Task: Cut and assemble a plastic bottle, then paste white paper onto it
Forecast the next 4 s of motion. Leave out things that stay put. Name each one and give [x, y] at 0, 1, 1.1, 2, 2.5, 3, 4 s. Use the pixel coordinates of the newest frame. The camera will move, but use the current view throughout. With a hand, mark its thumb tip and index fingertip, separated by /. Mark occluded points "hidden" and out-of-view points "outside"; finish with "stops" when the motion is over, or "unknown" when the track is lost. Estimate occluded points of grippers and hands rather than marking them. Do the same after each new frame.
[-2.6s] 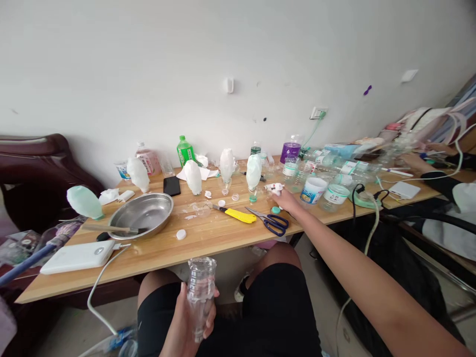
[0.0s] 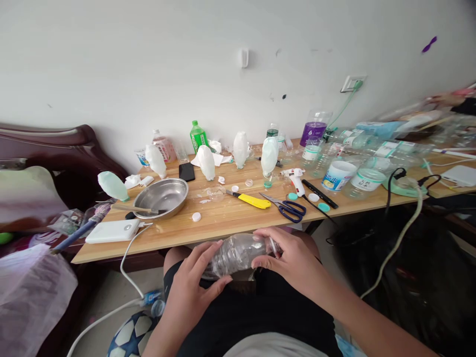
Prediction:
clear plastic bottle assembly: [239, 254] [240, 262] [239, 266] [246, 271] [249, 270] stops
left hand: [225, 275]/[222, 244] [227, 280]/[227, 248] [224, 279]/[229, 252] [239, 287]/[241, 270] [243, 288]/[246, 276] [243, 288]/[248, 283] [250, 297]/[238, 258]
right hand: [249, 259]/[254, 240] [256, 250]/[250, 229] [257, 248]/[250, 238] [260, 234]/[257, 246] [269, 235]/[258, 243] [272, 240]/[258, 245] [266, 233]/[267, 252]

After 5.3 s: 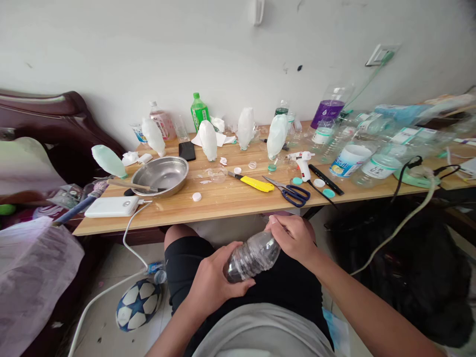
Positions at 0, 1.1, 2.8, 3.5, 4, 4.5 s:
clear plastic bottle assembly: [253, 257] [259, 254] hidden hidden [183, 214] [204, 231]
white tissue piece: hidden hidden hidden hidden [215, 63] [220, 229]
left hand: [250, 283]/[243, 246] [261, 281]/[245, 243] unknown
right hand: [270, 219]/[270, 238] [273, 210]/[266, 220] [212, 146]/[214, 142] [205, 122]/[208, 120] [220, 85]/[229, 62] [219, 237]/[213, 237]

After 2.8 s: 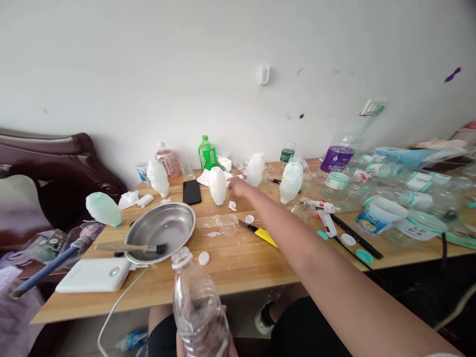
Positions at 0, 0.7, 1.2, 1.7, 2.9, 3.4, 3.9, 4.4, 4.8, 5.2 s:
clear plastic bottle assembly: hidden hidden [196, 311] outside [257, 352] [266, 351] outside outside [264, 355] outside
white tissue piece: hidden hidden [249, 133] outside outside outside outside outside outside outside
right hand: [224, 190]/[225, 185] [218, 168]/[220, 165] [254, 156]/[264, 132] outside outside/[304, 342] outside outside outside outside outside

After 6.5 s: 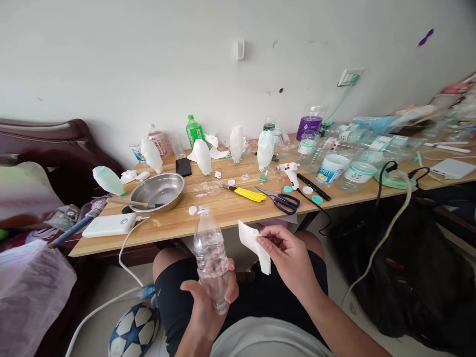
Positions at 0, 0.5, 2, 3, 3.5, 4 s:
clear plastic bottle assembly: [211, 258] [217, 257] [217, 252] [215, 253] [220, 249] [222, 250]
white tissue piece: [254, 244] [242, 242] [239, 244] [255, 237] [237, 246] [241, 252]
left hand: [186, 280]/[222, 255] [205, 258]/[231, 248] [207, 261]/[231, 258] [209, 266]/[226, 261] [237, 272]/[221, 263] [239, 273]/[212, 259]
right hand: [259, 236]/[260, 238] [247, 236]/[246, 233] [244, 241]/[242, 243] [255, 232]/[261, 233] [236, 253]/[242, 244] [240, 256]/[243, 251]

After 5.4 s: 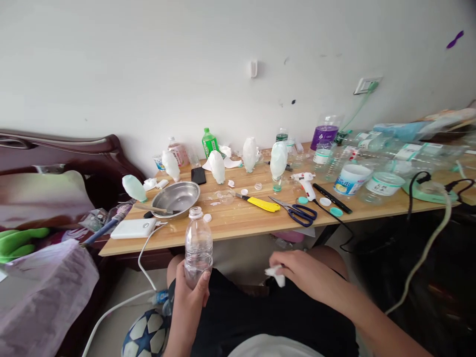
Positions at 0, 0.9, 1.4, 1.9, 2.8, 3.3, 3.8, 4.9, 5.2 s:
clear plastic bottle assembly: [198, 249] [221, 259] [235, 265] [235, 264] [238, 259] [237, 256] hidden [220, 254] [218, 274]
white tissue piece: [276, 275] [259, 255] [261, 248] [266, 248] [259, 255] [285, 246] [267, 244] [284, 242] [278, 289]
right hand: [278, 274]/[273, 277] [260, 259]/[261, 254] [264, 246]/[266, 246] [275, 254]/[276, 254] [263, 267]/[259, 262] [287, 253]/[286, 249] [274, 253]/[271, 247] [290, 249]/[288, 245] [296, 299]/[291, 286]

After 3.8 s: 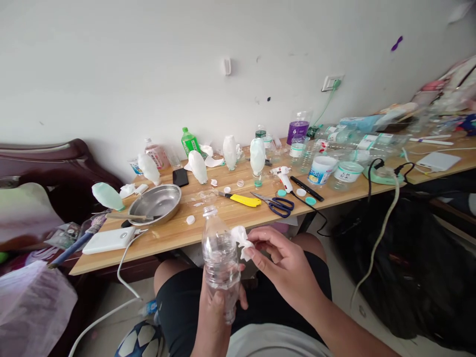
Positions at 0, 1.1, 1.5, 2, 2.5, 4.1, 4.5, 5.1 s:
clear plastic bottle assembly: hidden [202, 257] [199, 277] [198, 303] [185, 264] hidden [208, 214] [221, 244]
white tissue piece: [242, 241] [261, 237] [252, 284] [263, 298] [257, 275] hidden hidden hidden
right hand: [248, 249]/[246, 243] [266, 243]/[265, 239] [269, 290]/[263, 279] [282, 307]/[278, 305] [270, 286]/[268, 288] [238, 100]/[238, 98] [232, 153]/[229, 153] [240, 210]/[233, 206]

